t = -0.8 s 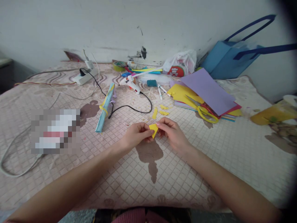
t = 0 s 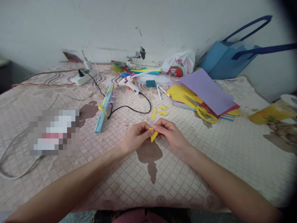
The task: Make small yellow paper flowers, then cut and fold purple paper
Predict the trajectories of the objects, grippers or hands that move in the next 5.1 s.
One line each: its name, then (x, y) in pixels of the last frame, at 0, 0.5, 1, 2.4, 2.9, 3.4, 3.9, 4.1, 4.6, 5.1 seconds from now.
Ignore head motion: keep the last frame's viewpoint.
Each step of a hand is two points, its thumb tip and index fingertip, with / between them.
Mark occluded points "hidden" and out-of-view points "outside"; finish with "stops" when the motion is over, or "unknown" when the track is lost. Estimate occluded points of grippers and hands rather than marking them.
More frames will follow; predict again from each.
folded yellow paper triangle: (154, 134) (153, 132) (152, 134) (151, 132) (152, 129) (152, 130) (150, 130) (152, 133) (153, 133) (150, 131)
right hand: (153, 126)/(157, 132) (163, 116)/(157, 130) (155, 127)/(156, 133) (154, 133)/(155, 132) (153, 129)/(157, 130) (154, 130)/(155, 130) (153, 129)/(154, 129) (154, 132)/(154, 131) (154, 132)/(155, 131) (154, 129)/(155, 130)

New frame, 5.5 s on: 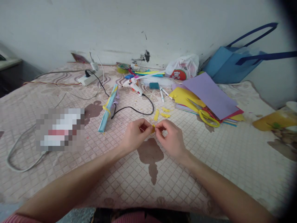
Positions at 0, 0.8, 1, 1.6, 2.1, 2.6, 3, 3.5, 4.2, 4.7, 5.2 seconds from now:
left hand: (153, 128)/(152, 130) (155, 127)/(153, 129) (154, 126)/(153, 127) (152, 125)/(150, 127) (150, 122)/(151, 122) (153, 127)/(151, 127) (155, 128)/(153, 129) (154, 129)/(152, 127) (154, 128)/(152, 127) (153, 129)/(154, 126) (152, 126)/(152, 126)
right hand: (158, 129)/(157, 131) (157, 126)/(157, 127) (156, 127)/(157, 126) (160, 130)/(154, 129) (157, 127)/(158, 126) (156, 127)/(158, 127) (157, 126)/(160, 119) (164, 120)/(159, 122) (156, 129)/(158, 130) (157, 129)/(158, 127) (156, 130)/(156, 128)

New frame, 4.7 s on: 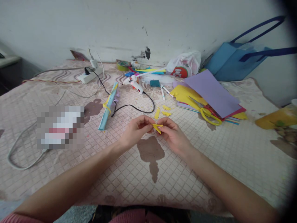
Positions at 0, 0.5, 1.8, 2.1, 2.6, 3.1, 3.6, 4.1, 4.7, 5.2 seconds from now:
left hand: (154, 127)/(155, 124) (153, 124)/(152, 124) (155, 128)/(155, 124) (154, 128)/(156, 124) (154, 126)/(153, 124) (155, 126)/(154, 122) (155, 127)/(153, 129) stops
right hand: (158, 127)/(159, 125) (157, 128)/(157, 126) (156, 128)/(156, 126) (155, 130)/(156, 126) (155, 131)/(155, 125) (158, 127)/(157, 129) (155, 126)/(157, 131) (158, 126)/(160, 130) (157, 126)/(159, 130) (207, 114)/(211, 112)

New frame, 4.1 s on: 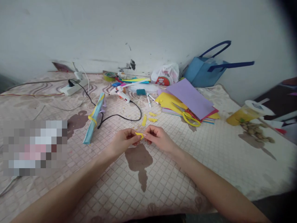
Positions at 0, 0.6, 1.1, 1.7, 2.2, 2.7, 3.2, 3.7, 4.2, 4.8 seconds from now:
small yellow paper flower cutout: hidden hidden hidden hidden hidden hidden (157, 100) (154, 117) stops
right hand: (143, 134)/(146, 137) (142, 134)/(145, 138) (188, 118)/(191, 115) (196, 112)/(197, 111) (187, 118)/(192, 116) unknown

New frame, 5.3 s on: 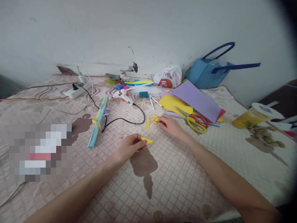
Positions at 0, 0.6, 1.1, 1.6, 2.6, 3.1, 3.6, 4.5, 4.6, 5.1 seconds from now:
right hand: (159, 124)/(158, 125) (160, 123)/(161, 124) (160, 124)/(160, 125) (160, 125)/(161, 125) (161, 123)/(158, 121) (162, 124)/(161, 124) (161, 125)/(162, 125) (162, 120)/(162, 119) (161, 120)/(162, 119) (160, 113)/(161, 114)

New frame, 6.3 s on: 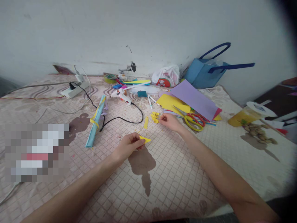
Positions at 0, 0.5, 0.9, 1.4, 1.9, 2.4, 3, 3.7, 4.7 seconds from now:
small yellow paper flower cutout: (156, 115) (156, 115) (156, 115) (156, 115) (156, 115) (156, 115) (156, 116) (143, 137) (143, 138)
left hand: (147, 140)/(143, 143) (147, 140)/(143, 143) (147, 141)/(143, 143) (147, 140)/(142, 143) (147, 140)/(142, 142) (146, 140)/(141, 143) (142, 144)/(142, 146) (145, 135)/(143, 138) (144, 136)/(142, 139)
right hand: (159, 121)/(161, 122) (159, 120)/(161, 121) (178, 115)/(180, 115) (188, 121)/(193, 118) (190, 122)/(195, 120) (161, 121)/(162, 120) (155, 122)/(158, 121) (144, 137)/(147, 138) (144, 138)/(146, 139)

